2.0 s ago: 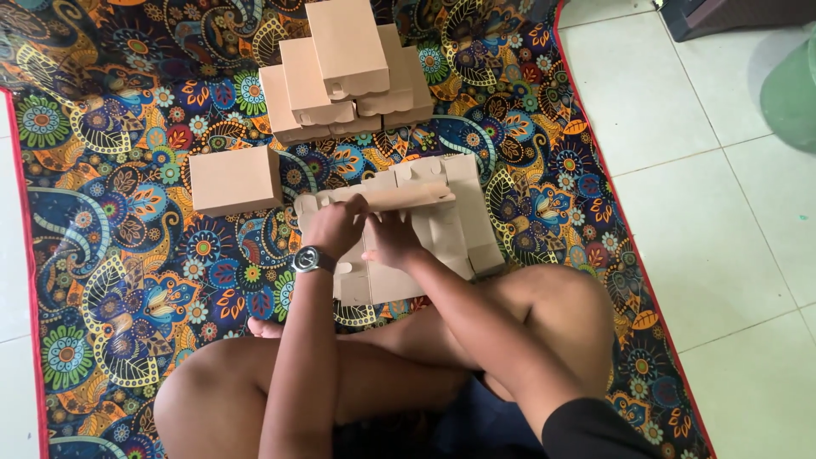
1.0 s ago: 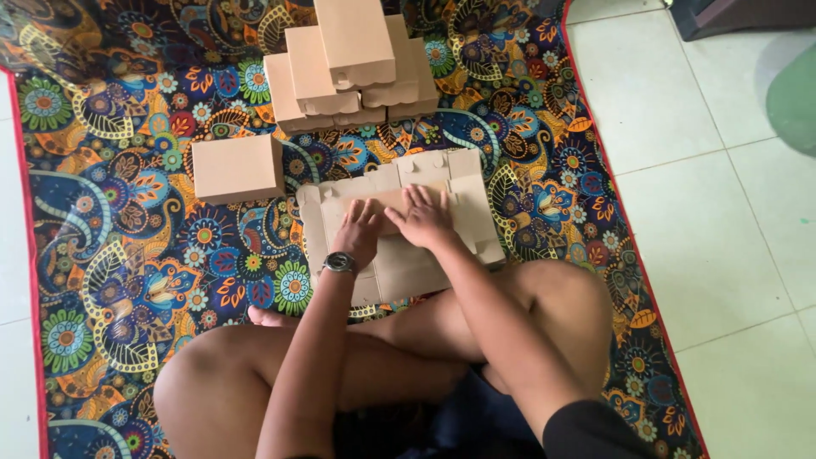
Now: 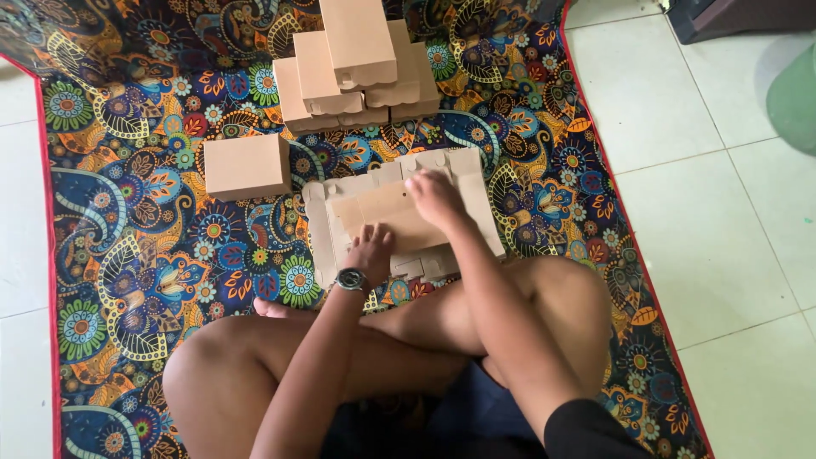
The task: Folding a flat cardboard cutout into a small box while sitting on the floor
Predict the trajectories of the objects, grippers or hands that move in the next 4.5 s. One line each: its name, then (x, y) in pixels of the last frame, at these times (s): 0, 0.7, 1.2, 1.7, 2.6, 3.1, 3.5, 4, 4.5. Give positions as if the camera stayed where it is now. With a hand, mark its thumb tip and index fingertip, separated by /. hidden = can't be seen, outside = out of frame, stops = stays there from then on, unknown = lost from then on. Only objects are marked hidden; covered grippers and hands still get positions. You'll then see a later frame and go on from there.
brown cardboard box cutout: (393, 219) (392, 225) (402, 217) (404, 210) (399, 235) (400, 239) (397, 239) (392, 195) (382, 190)
left hand: (380, 255)/(391, 234) (388, 263)/(394, 242) (361, 204)/(377, 195) (367, 185)/(381, 176) (396, 283)/(397, 272) (395, 281)/(385, 277) (401, 293)/(396, 277) (363, 261)/(380, 240) (314, 202)/(334, 202)
right hand: (406, 181)/(413, 182) (402, 197)/(415, 192) (458, 150)/(460, 153) (420, 249)/(411, 238) (369, 218)/(386, 200) (396, 224)/(419, 212) (417, 222)/(418, 203) (443, 173)/(442, 178) (428, 224)/(418, 224)

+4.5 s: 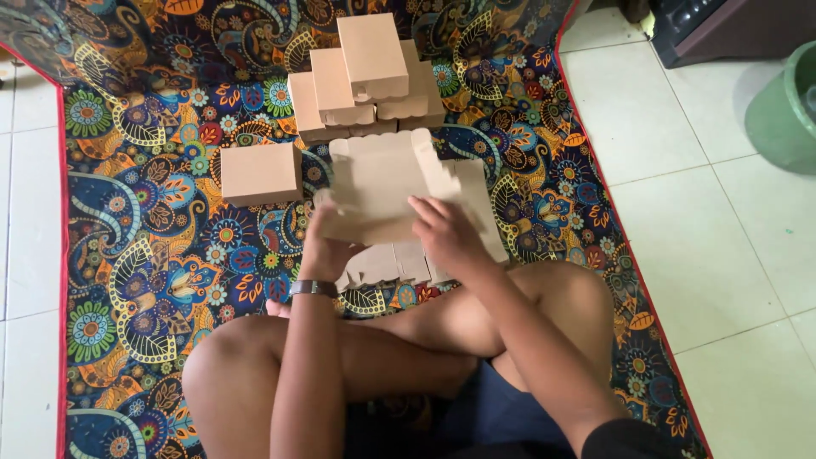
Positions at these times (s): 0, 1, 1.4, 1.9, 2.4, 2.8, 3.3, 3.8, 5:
brown cardboard box cutout: (385, 194) (395, 199) (400, 204) (403, 203) (401, 201) (400, 200) (390, 210) (382, 207) (372, 207)
left hand: (321, 204)/(339, 206) (346, 231)/(345, 223) (358, 236)/(353, 234) (372, 252)/(364, 237) (374, 251)/(367, 243) (376, 248)/(372, 244) (346, 249)/(344, 239) (385, 229)/(371, 218) (391, 244)/(405, 231)
right hand: (428, 226)/(419, 226) (394, 252)/(401, 261) (392, 245)/(398, 254) (380, 253)/(383, 253) (374, 252)/(380, 242) (378, 260)/(368, 253) (426, 223)/(448, 201) (433, 229)/(440, 217) (407, 231)/(413, 225)

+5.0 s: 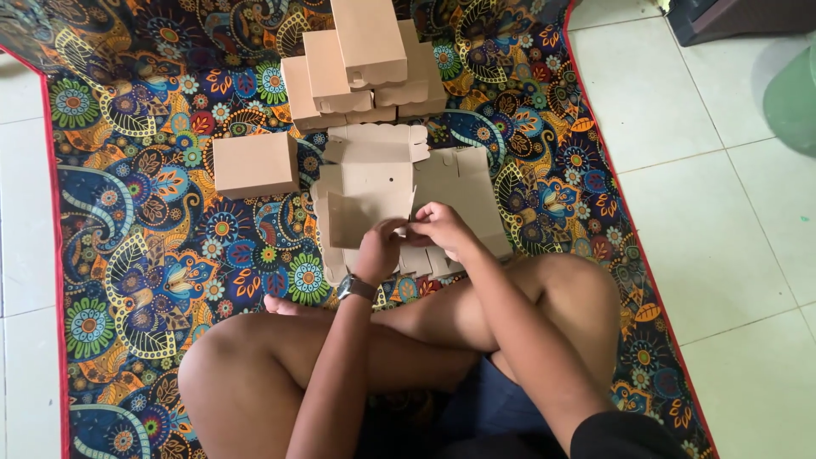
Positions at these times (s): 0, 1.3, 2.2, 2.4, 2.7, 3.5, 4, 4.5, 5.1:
brown cardboard box cutout: (374, 200) (429, 200) (407, 211) (408, 211) (409, 211) (368, 196) (361, 197) (350, 203) (359, 213)
left hand: (395, 238)/(409, 225) (421, 229)/(405, 202) (376, 217)/(376, 222) (381, 216)/(380, 220) (390, 215)/(374, 215) (325, 196)/(324, 194) (382, 212)/(364, 200) (390, 213)/(393, 196) (396, 226)/(396, 209)
right hand: (411, 225)/(417, 217) (426, 176)/(428, 172) (390, 216)/(387, 213) (391, 213)/(386, 209) (390, 219)/(385, 213) (410, 188)/(423, 173) (373, 241)/(397, 204) (404, 219)/(395, 208) (405, 215)/(402, 224)

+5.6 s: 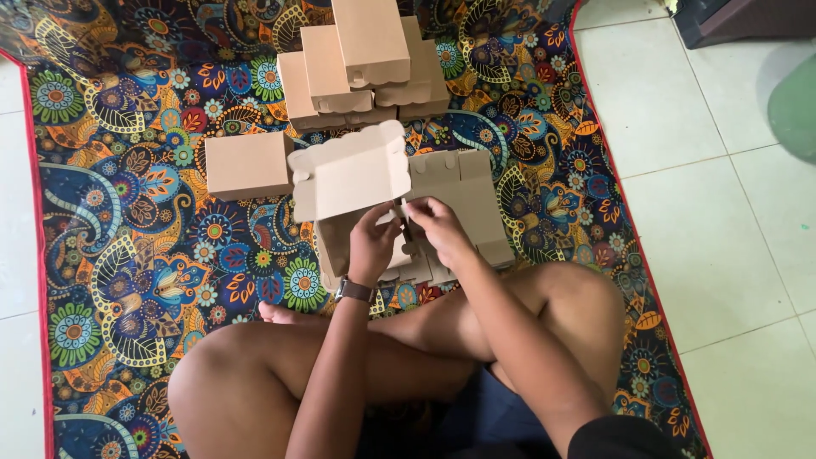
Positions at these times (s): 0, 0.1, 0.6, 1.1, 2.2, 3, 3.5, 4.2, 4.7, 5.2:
brown cardboard box cutout: (360, 212) (368, 209) (392, 206) (384, 211) (408, 229) (419, 218) (414, 219) (425, 219) (407, 213) (401, 211)
left hand: (395, 224)/(393, 204) (397, 224)/(399, 204) (327, 196)/(293, 190) (348, 200)/(324, 193) (388, 199)/(394, 193) (390, 194)/(391, 194) (394, 195)/(396, 196) (401, 197)/(389, 180) (369, 182)/(360, 166) (359, 178)/(350, 166)
right hand: (404, 209)/(406, 207) (398, 210)/(407, 205) (427, 208)/(432, 191) (412, 214)/(424, 193) (418, 181)/(417, 194) (400, 199)/(401, 197) (401, 199)/(404, 199) (396, 203)/(397, 200) (387, 202)/(388, 197) (766, 390)/(722, 364)

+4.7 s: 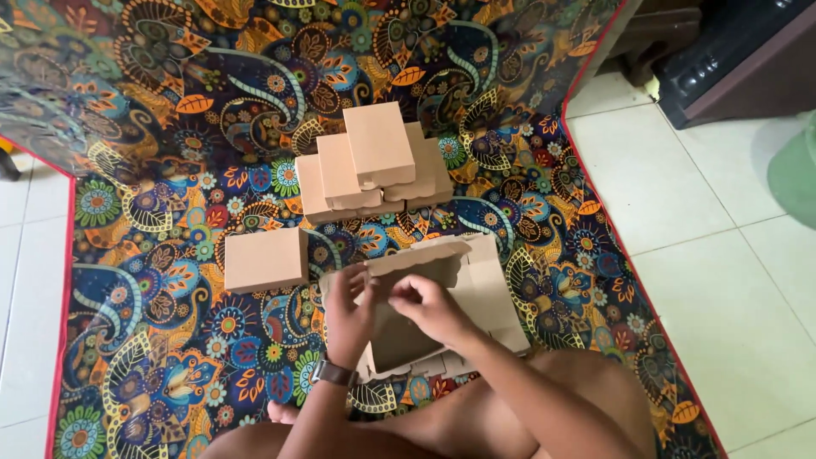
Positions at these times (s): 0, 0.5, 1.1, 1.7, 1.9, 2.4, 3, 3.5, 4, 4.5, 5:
brown cardboard box cutout: (408, 310) (403, 307) (398, 304) (383, 304) (386, 309) (388, 296) (383, 294) (383, 294) (380, 294) (405, 302) (405, 303)
left hand: (373, 282)/(364, 268) (364, 278)/(356, 267) (345, 274)/(347, 260) (402, 280)/(395, 286) (394, 286)/(390, 284) (389, 289)/(388, 280) (400, 286)/(400, 282) (403, 290)/(402, 280) (419, 292)/(409, 278) (354, 290)/(324, 260) (363, 310)/(352, 270)
right hand: (389, 302)/(390, 296) outside (439, 285)/(453, 254) (421, 278)/(421, 287) (422, 280)/(417, 279) (423, 277)/(423, 278) (416, 282)/(420, 287) (414, 282)/(416, 285) (415, 290)/(423, 273) (435, 287)/(439, 260) (435, 284)/(451, 260)

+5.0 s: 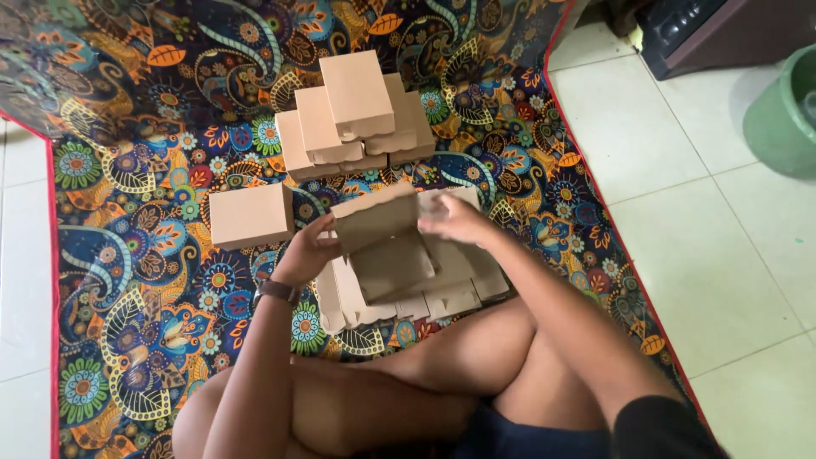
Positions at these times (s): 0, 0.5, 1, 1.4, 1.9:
brown cardboard box cutout: (385, 245) (379, 243) (387, 260) (383, 264) (380, 266)
left hand: (344, 251)/(332, 215) (341, 250)/(329, 215) (339, 265)/(348, 237) (333, 272)/(351, 258) (338, 268)/(350, 261)
right hand: (413, 224)/(429, 203) (421, 258)/(428, 253) (440, 242)/(416, 224) (419, 283)/(411, 270) (420, 293)/(403, 274)

